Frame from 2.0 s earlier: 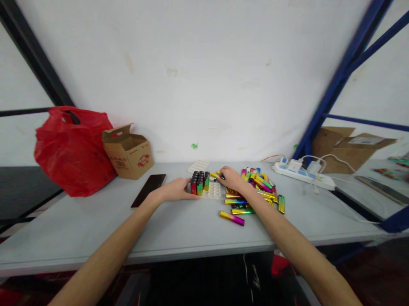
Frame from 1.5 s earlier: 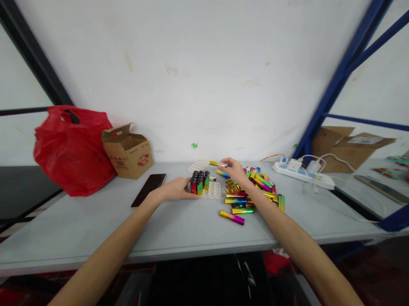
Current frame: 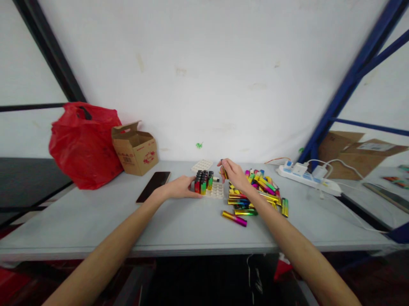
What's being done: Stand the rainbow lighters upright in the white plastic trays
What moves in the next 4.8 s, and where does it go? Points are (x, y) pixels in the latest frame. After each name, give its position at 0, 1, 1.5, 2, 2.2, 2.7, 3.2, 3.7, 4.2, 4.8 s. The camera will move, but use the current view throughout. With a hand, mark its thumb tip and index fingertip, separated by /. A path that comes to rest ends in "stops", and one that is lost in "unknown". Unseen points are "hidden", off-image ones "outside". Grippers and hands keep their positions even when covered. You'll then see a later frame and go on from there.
gold rainbow lighter: (224, 172) (211, 185) hidden hidden hidden hidden hidden hidden hidden hidden
gold rainbow lighter: (214, 178) (214, 178) (214, 178) (222, 172) (226, 168) (226, 171) (224, 171) (212, 181) (211, 184) (211, 184)
right hand: (222, 162)/(218, 169) (209, 185)/(219, 187) (219, 177)/(218, 174) (219, 169)/(221, 167) (225, 160)/(224, 161) (225, 160)/(228, 174) (224, 160)/(219, 174) (211, 175)/(214, 176) (209, 184)/(216, 182) (219, 171)/(222, 176)

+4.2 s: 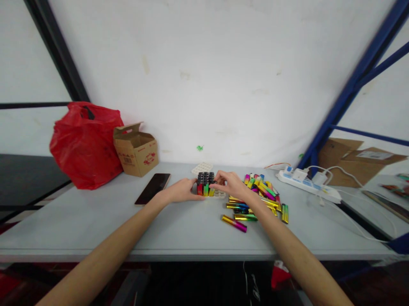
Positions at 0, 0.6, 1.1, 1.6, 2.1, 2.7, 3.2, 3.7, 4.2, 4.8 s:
blue and gold lighter: hidden hidden (226, 175) (225, 173) (228, 174) (227, 175) (219, 181) stops
left hand: (205, 199)/(200, 186) (205, 199)/(199, 188) (200, 200)/(194, 192) (203, 201)/(198, 190) stops
right hand: (209, 187)/(216, 185) (220, 174)/(222, 180) (227, 177)/(225, 173) (222, 167)/(221, 168) (220, 169)/(228, 180) (220, 172)/(226, 180) (215, 174)/(220, 180) (215, 176)/(218, 180) (213, 183)/(218, 186) (240, 177)/(245, 175)

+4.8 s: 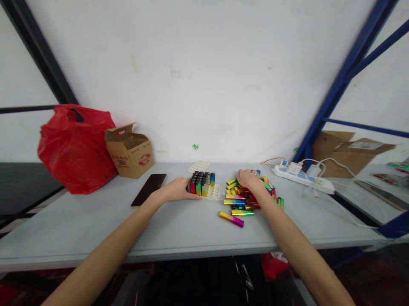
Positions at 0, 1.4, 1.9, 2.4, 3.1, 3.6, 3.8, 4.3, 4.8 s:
gold rainbow lighter: hidden (231, 166) (221, 170) (217, 176) (212, 180) (212, 181) stops
right hand: (237, 174)/(241, 172) (225, 167)/(226, 164) (217, 164)/(217, 171) (213, 171)/(220, 180) (209, 174)/(211, 176) (209, 178)/(212, 175) stops

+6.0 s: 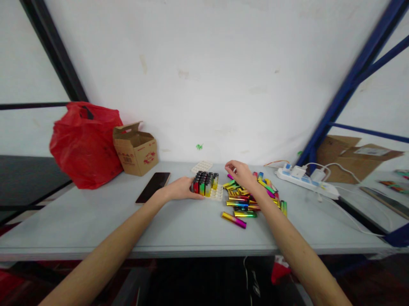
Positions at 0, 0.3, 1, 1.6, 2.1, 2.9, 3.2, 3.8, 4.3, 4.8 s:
magenta and gold lighter: (231, 177) (234, 178) (234, 173) (228, 169) (226, 175) (219, 179) (218, 181) (215, 183) stops
left hand: (204, 199)/(200, 187) (204, 199)/(199, 187) (204, 199)/(198, 188) (204, 199)/(199, 188) (204, 199)/(200, 187) (204, 198)/(200, 187) (204, 198)/(201, 187) (204, 198)/(199, 188) (204, 198)/(200, 188) (196, 188)/(195, 190)
right hand: (225, 170)/(225, 170) (230, 181)/(228, 178) (234, 174)/(232, 172) (226, 164)/(225, 163) (224, 166)/(227, 179) (218, 169)/(219, 171) (216, 172)/(218, 173) (213, 176)/(216, 177) (212, 178)/(216, 178) (185, 210)/(179, 203)

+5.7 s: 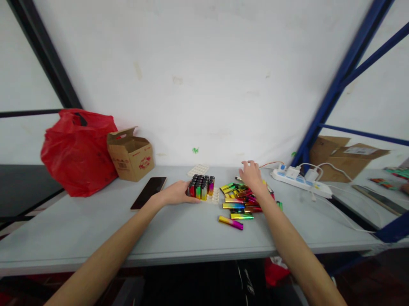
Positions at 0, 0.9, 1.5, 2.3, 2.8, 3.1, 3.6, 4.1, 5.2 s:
gold rainbow lighter: (241, 181) (222, 172) (221, 177) (212, 187) (210, 190) stops
right hand: (240, 169)/(241, 165) (219, 171)/(218, 172) (215, 173)/(221, 182) (208, 179)/(208, 180) (209, 186)/(206, 182) stops

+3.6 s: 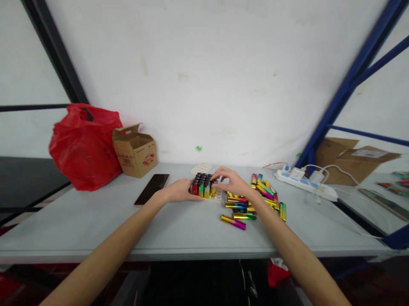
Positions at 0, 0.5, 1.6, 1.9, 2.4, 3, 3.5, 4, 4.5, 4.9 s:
green and gold lighter: (229, 186) (229, 186) (229, 186) (229, 186) (229, 186) (229, 186) (229, 184) (227, 173) (230, 166) (232, 167)
right hand: (213, 186)/(210, 182) (213, 186)/(210, 182) (213, 185)/(211, 182) (213, 185)/(211, 182) (213, 185)/(211, 182) (229, 173)/(226, 172) (233, 184)/(227, 182) (230, 175)/(228, 173) (230, 165)/(230, 165) (231, 162)/(233, 167)

